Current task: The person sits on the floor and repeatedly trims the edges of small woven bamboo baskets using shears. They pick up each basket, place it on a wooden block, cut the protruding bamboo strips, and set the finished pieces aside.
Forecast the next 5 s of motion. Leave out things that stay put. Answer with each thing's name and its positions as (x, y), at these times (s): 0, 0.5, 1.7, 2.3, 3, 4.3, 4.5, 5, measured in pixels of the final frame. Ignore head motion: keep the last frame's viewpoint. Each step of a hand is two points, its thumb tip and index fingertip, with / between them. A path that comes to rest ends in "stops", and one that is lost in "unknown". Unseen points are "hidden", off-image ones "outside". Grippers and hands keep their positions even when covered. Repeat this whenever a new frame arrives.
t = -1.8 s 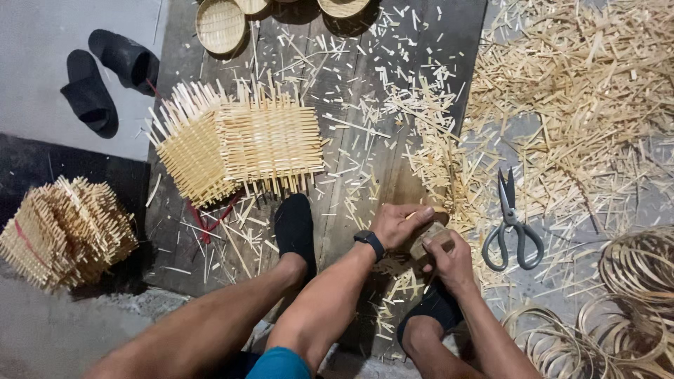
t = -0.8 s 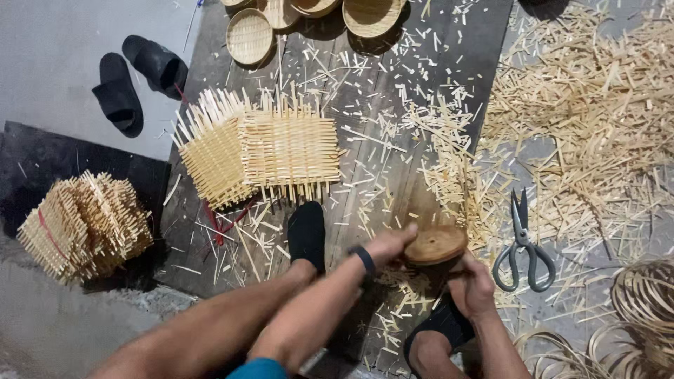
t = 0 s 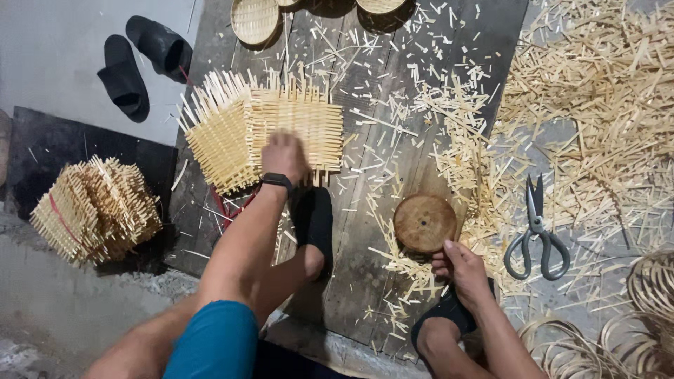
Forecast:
woven bamboo mat for a basket: (296, 132) (300, 135) (420, 223) (431, 222) stops
thin bamboo hoop: hidden hidden hidden hidden hidden (662, 315) (599, 307) (500, 285)
bundle of bamboo hoops: (563, 353) (563, 353) (563, 353) (617, 336) (633, 304) stops
left hand: (303, 162)/(293, 145) (285, 146)/(279, 145) (379, 220)/(372, 204) (367, 206)/(362, 198) (362, 199)/(358, 193) (454, 252)/(462, 230) (561, 308)/(570, 314) (480, 241)/(486, 259)
right hand: (449, 244)/(439, 249) (446, 248)/(438, 253) (472, 251)/(483, 246) (571, 337)/(577, 339) (556, 377)/outside outside/(664, 335) (633, 316)/(652, 306) outside

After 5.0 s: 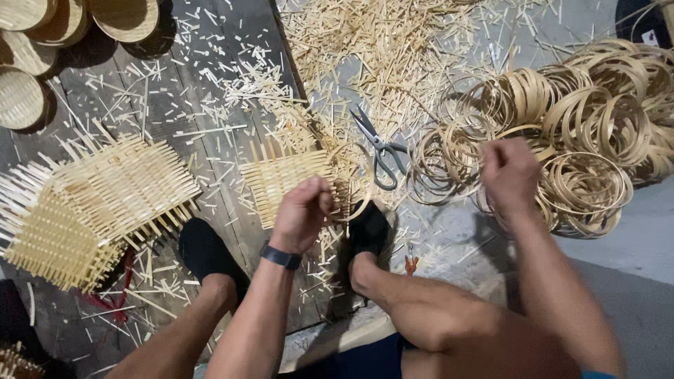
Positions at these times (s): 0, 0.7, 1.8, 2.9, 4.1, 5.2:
woven bamboo mat for a basket: (286, 184) (286, 184) (286, 184) (286, 184) (286, 184) (307, 187)
thin bamboo hoop: (348, 200) (357, 245) (289, 213) (291, 195) (298, 198) (307, 190)
left hand: (316, 177)/(327, 187) (298, 172)/(331, 203) (256, 172)/(259, 178) (261, 197)/(257, 193) (272, 198)/(267, 195) (293, 166)/(291, 166)
right hand: (489, 148)/(492, 151) (331, 211)/(319, 197) (307, 162)/(319, 181) (315, 185)/(320, 180) (322, 187)/(328, 183) (305, 219)/(309, 224)

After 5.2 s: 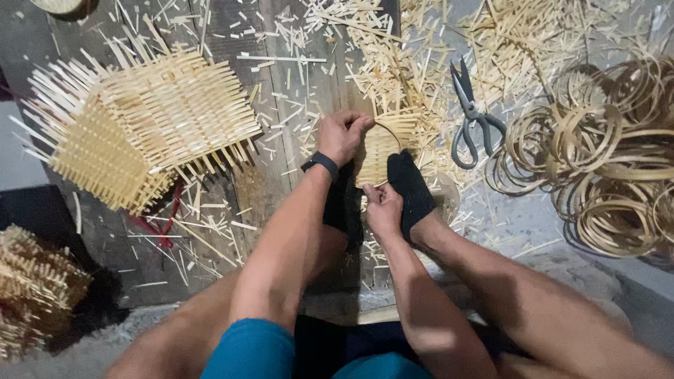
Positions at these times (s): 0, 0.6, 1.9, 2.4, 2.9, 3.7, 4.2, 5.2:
round wooden block with handle: hidden hidden (362, 130) (373, 142) (370, 136) stops
grey metal shears: (472, 116) (472, 116) (456, 153) (427, 153) (432, 143) (433, 139) (428, 139) (416, 136)
woven bamboo mat for a basket: (379, 153) (375, 150) (376, 124) (380, 134) (379, 127) (382, 123) stops
left hand: (367, 122)/(363, 121) (364, 122)/(360, 124) (371, 150)/(362, 125) (379, 168)/(378, 137) (391, 158)/(379, 133) (379, 160)/(380, 130) (377, 153)/(370, 118) (392, 158)/(393, 129)
right hand: (364, 185)/(365, 191) (390, 137)/(393, 142) (451, 178)/(467, 169) (440, 165)/(451, 157) (449, 148)/(459, 139) (450, 142)/(459, 134) (444, 145)/(454, 132) (437, 148)/(447, 137)

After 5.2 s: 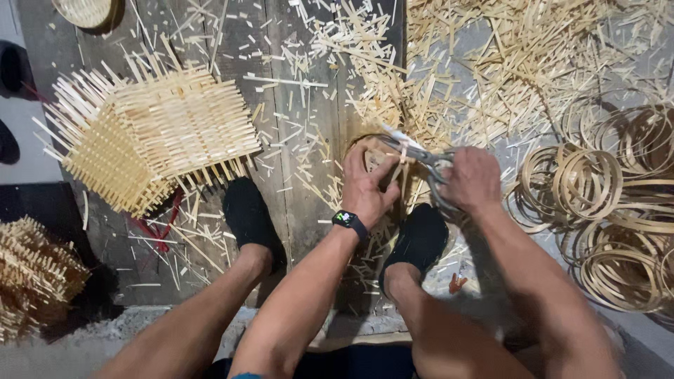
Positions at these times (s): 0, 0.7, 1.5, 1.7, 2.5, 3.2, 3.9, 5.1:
round wooden block with handle: (376, 160) (381, 163) (385, 186) (385, 186) (384, 166) (386, 193) (377, 193) hidden
grey metal shears: (428, 160) (433, 157) (480, 147) stops
woven bamboo mat for a basket: (376, 163) (377, 163) (386, 177) (385, 179) (383, 166) (377, 188) hidden hidden
woven bamboo mat for a basket: (186, 122) (186, 122) (186, 122) (186, 122) (186, 122) (186, 122) (186, 122) (336, 153)
left hand: (394, 187)/(397, 158) (394, 194)/(400, 178) (385, 155)/(380, 141) (382, 156)/(376, 149) (363, 185)/(367, 188) (364, 180)/(368, 170) (359, 170)/(364, 180) (283, 162)/(280, 153)
right hand: (446, 176)/(459, 166) (443, 177)/(464, 162) (417, 172)/(419, 162) (408, 167)/(408, 166) (406, 181)/(407, 186) (388, 201)/(388, 196) (408, 194)/(386, 185) (418, 171)/(401, 168)

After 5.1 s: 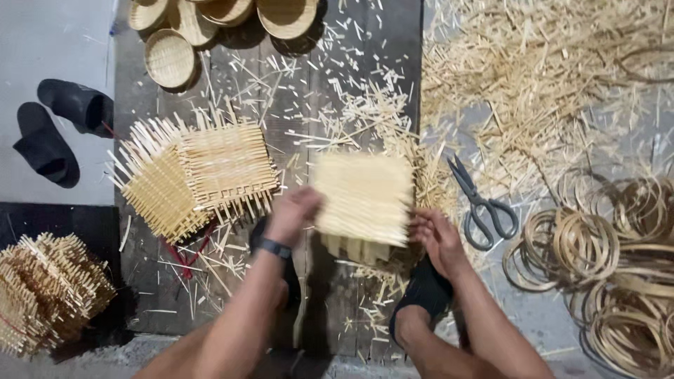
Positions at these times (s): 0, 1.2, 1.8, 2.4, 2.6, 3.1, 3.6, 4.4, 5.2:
woven bamboo mat for a basket: (361, 198) (390, 216) stops
thin bamboo hoop: hidden hidden outside (436, 274) (411, 264) (387, 224) (392, 317) (382, 238) (384, 220)
left hand: (316, 202)/(313, 195) (338, 199)/(330, 187) (372, 202)/(367, 188) (394, 218)/(398, 243) (389, 211)/(376, 228) (346, 176)/(350, 198) (374, 201)/(411, 210) (338, 197)/(347, 210) (349, 202)/(351, 204)
right hand: (430, 217)/(416, 215) (603, 286)/(616, 279) (651, 276)/(638, 270) (485, 224)/(488, 251) (461, 214)/(486, 244) (404, 274)/(399, 269) (373, 273)/(371, 261) (438, 219)/(417, 222) (418, 217)/(421, 215)

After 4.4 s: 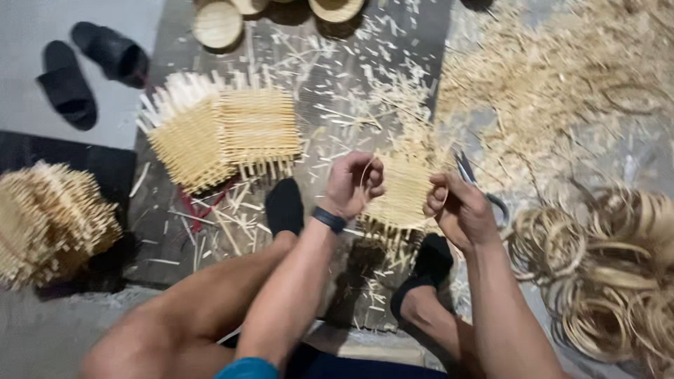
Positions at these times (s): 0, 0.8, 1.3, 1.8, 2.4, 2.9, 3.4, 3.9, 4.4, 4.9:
grey metal shears: (472, 183) (472, 183) (472, 183) (472, 183) (472, 183) (472, 183) (472, 183) (472, 183) (472, 183) (461, 205)
woven bamboo mat for a basket: (401, 193) (401, 193) (401, 193) (401, 193) (398, 198) (404, 194) (395, 198) (387, 196) (404, 177) (398, 195)
thin bamboo hoop: (404, 192) (393, 191) (387, 193) (390, 197) (390, 200) (396, 196) (393, 200) (386, 194) hidden hidden
left hand: (368, 152)/(374, 165) (363, 171)/(363, 174) (361, 185)/(358, 179) (365, 187)/(359, 183) (395, 175)/(395, 170) (394, 170)/(387, 172) (393, 172)/(382, 182) (365, 179)/(358, 188) (396, 171)/(387, 147) (392, 224)/(397, 194)
right hand: (458, 174)/(437, 179) (423, 190)/(424, 190) (414, 196)/(419, 192) (418, 200)/(421, 197) (416, 198)/(418, 198) (381, 221)/(376, 233) (413, 180)/(413, 190) (381, 164)/(390, 172) (532, 201)/(536, 203) (467, 234)/(474, 223)

